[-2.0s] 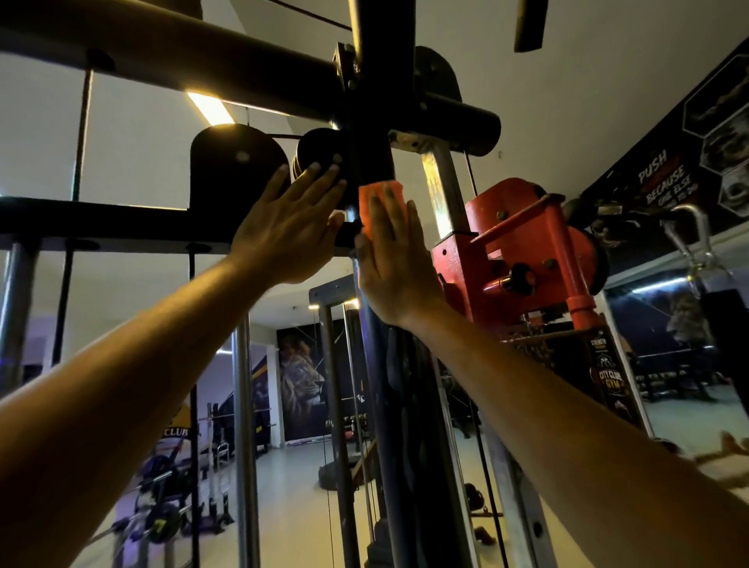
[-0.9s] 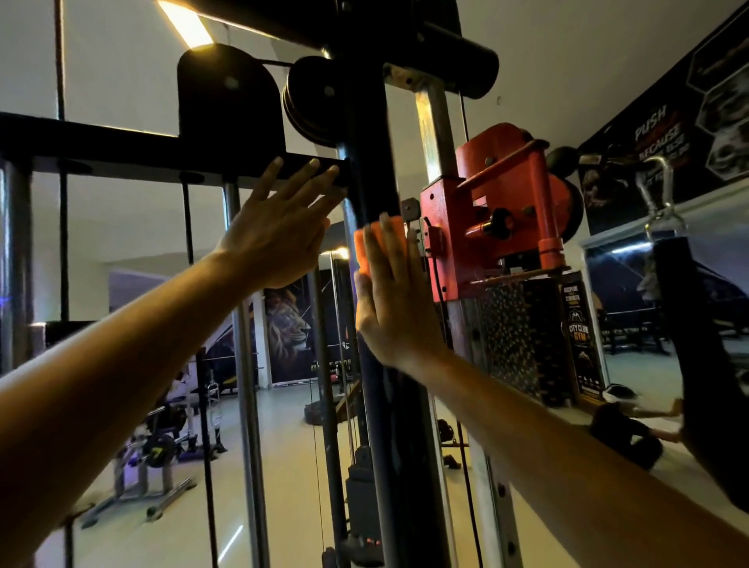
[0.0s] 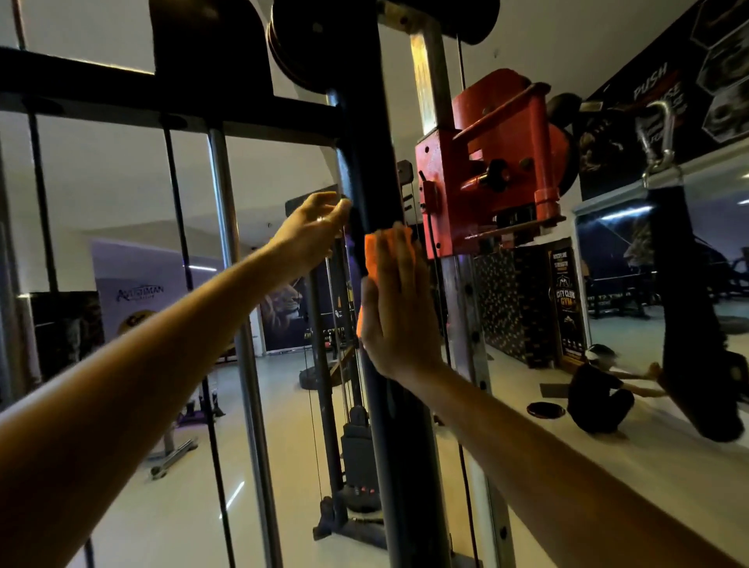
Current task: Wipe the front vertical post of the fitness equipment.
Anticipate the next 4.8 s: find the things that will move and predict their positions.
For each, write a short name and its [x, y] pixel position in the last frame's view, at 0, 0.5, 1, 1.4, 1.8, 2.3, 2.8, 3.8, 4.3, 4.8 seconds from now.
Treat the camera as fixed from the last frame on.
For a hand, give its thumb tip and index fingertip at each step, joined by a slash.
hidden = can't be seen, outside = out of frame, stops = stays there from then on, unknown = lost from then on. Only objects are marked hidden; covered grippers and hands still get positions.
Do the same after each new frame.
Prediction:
orange cloth: [386, 258] [383, 250] [385, 258] [396, 341] [407, 395] [417, 445] [420, 470] [418, 496] [425, 527] [431, 565]
left hand: [348, 205]/[344, 199] [353, 209]/[363, 230] [351, 215]/[363, 233] [353, 255]/[364, 262] [347, 298]/[359, 290] [353, 330]/[364, 317] [363, 367]/[365, 347] [382, 421]/[373, 407] [390, 470]/[386, 455] [394, 502]/[382, 474]
right hand: [371, 274]/[383, 229] [372, 264]/[384, 220] [375, 269]/[389, 227] [382, 361]/[392, 315] [391, 421]/[402, 373] [398, 472]/[410, 421] [400, 495]/[421, 442] [392, 529]/[411, 474] [402, 562]/[419, 504] outside/[426, 537]

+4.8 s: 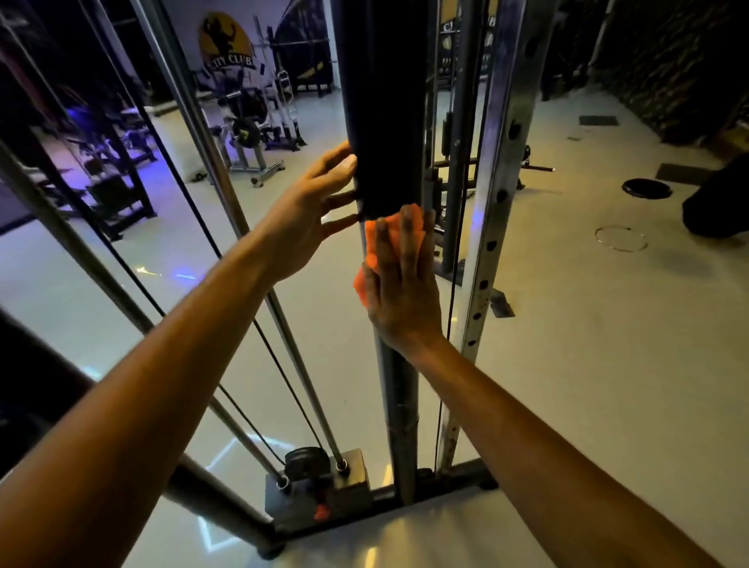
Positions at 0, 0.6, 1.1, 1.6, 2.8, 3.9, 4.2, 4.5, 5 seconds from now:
orange cloth: [391, 242] [385, 238] [387, 252] [397, 301] [404, 387] [404, 421] [404, 403] [404, 408] [404, 415]
left hand: [357, 175]/[360, 153] [359, 204]/[364, 181] [363, 237]/[367, 212] [360, 262]/[366, 240] [378, 359]/[392, 349] [381, 379]/[382, 354] [381, 379]/[383, 356] [384, 388]/[383, 362] [385, 398]/[385, 372]
right hand: [361, 265]/[388, 217] [365, 248]/[413, 204] [367, 254]/[417, 221] [370, 314]/[403, 278] [389, 391]/[412, 373] [388, 427]/[407, 416] [389, 411]/[410, 396] [389, 416]/[408, 396] [390, 424]/[407, 402]

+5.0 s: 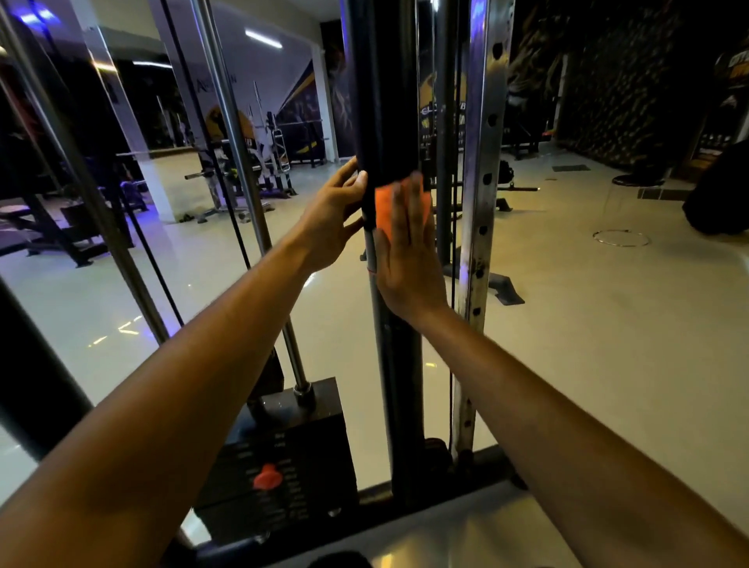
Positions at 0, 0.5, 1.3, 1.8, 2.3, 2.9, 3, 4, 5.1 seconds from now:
orange cloth: [400, 211] [402, 220] [402, 298] [408, 309] [407, 308] [409, 369] [407, 361] [408, 373] [410, 412]
left hand: [368, 189]/[367, 166] [367, 187]/[373, 179] [364, 234]/[375, 224] [373, 278]/[390, 275] [370, 293]/[388, 283] [369, 300]/[387, 291] [374, 309]/[387, 299] [381, 343]/[386, 328] [380, 364]/[395, 353]
right hand: [378, 228]/[404, 186] [375, 235]/[406, 192] [381, 312]/[407, 276] [387, 319]/[420, 289] [390, 320]/[415, 289] [388, 382]/[409, 352] [387, 369]/[409, 340] [390, 381]/[414, 355] [388, 426]/[410, 399]

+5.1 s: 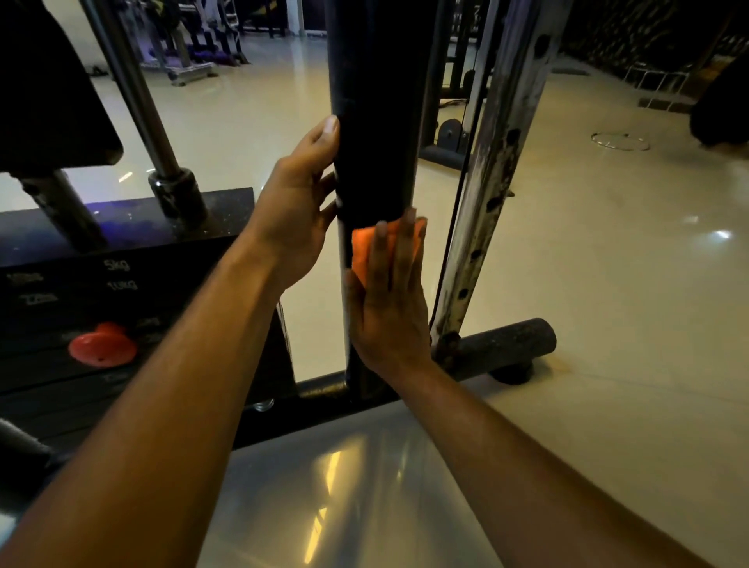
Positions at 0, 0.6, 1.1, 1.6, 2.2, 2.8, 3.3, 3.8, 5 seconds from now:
orange cloth: [385, 248] [385, 245] [383, 271] [380, 307] [380, 343] [386, 336] [380, 354] [377, 371] [379, 373]
left hand: [336, 135]/[368, 126] [343, 173]/[367, 166] [342, 225]/[359, 213] [348, 260]/[362, 243] [352, 295]/[355, 274] [350, 308]/[356, 290] [351, 336]/[353, 318] [345, 342]/[361, 332] [350, 356]/[365, 356]
right hand: [346, 274]/[390, 218] [346, 258]/[402, 208] [350, 282]/[402, 246] [352, 322]/[398, 290] [358, 354]/[391, 327] [358, 337]/[408, 316] [350, 358]/[397, 341] [353, 379]/[392, 358] [353, 379]/[395, 363]

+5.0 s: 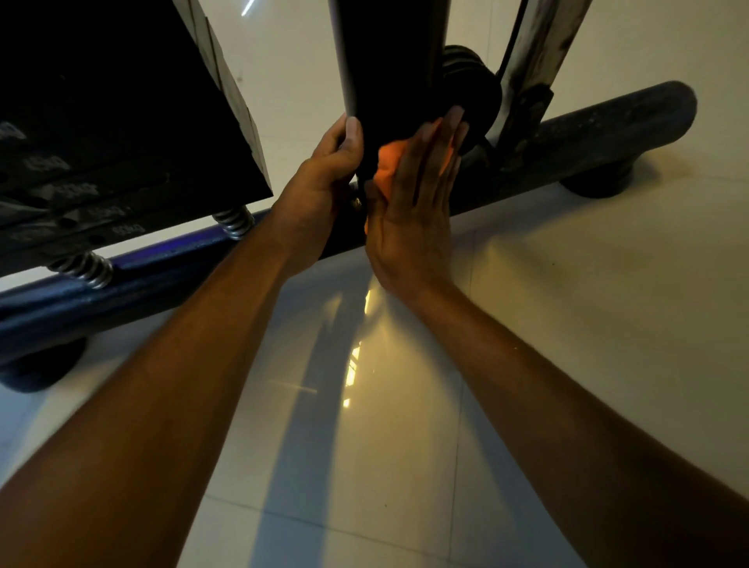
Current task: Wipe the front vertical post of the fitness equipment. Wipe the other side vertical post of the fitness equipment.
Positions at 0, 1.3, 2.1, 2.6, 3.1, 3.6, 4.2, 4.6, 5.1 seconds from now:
orange cloth: [410, 160] [409, 169] [410, 182] [414, 210] [554, 257] hidden hidden hidden hidden
left hand: [358, 133]/[384, 136] [356, 146]/[374, 130] [359, 140]/[378, 130] [369, 174]/[357, 139] [430, 207]/[391, 155] unknown
right hand: [367, 181]/[438, 132] [369, 184]/[435, 140] [378, 196]/[427, 143] [399, 216]/[434, 154] [546, 242]/[537, 184] unknown

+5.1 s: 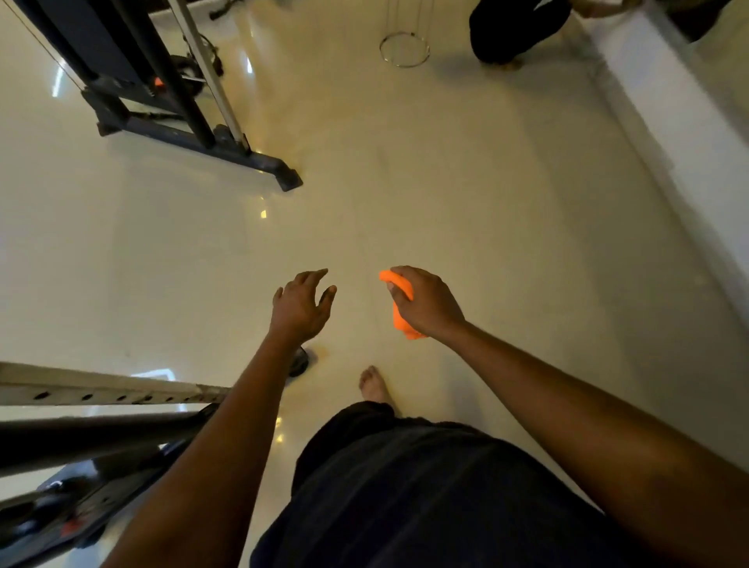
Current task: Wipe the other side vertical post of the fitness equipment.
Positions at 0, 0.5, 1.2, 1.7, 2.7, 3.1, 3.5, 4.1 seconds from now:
orange cloth: [401, 301] [337, 177] [102, 133] outside hidden hidden hidden hidden
left hand: [331, 288]/[322, 273] [278, 181]/[267, 178] [75, 171]/[66, 185] outside unknown
right hand: [390, 286]/[391, 273] [324, 166]/[322, 163] [74, 134]/[70, 140] outside unknown

